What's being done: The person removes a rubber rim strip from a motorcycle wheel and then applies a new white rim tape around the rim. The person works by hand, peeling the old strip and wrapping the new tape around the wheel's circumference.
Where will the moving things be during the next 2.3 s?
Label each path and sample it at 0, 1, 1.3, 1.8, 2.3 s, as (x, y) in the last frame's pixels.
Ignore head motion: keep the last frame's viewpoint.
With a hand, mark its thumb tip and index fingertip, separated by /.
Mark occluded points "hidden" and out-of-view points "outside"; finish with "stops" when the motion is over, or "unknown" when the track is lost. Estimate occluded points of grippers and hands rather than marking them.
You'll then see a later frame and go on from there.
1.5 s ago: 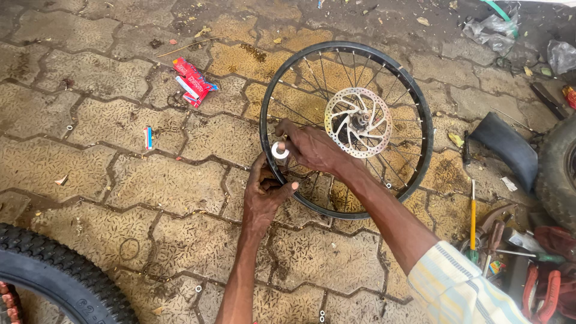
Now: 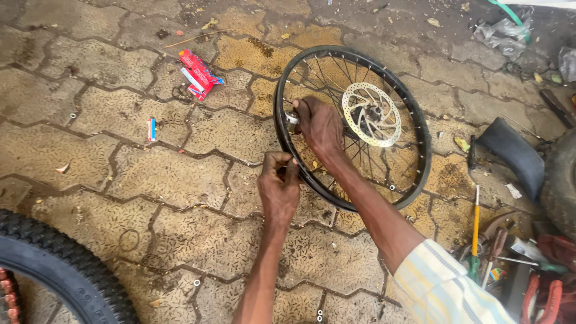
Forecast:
small round silver spoke wrench: (292, 118) (283, 130) stops
left hand: (293, 159)/(292, 159) (289, 167)/(291, 168) (290, 166)/(293, 167) (294, 172)/(292, 169) (296, 177)/(291, 170)
right hand: (300, 100)/(301, 113) (280, 139)/(280, 123) (284, 121)/(286, 123) (284, 131)/(285, 126) (281, 122)/(282, 122)

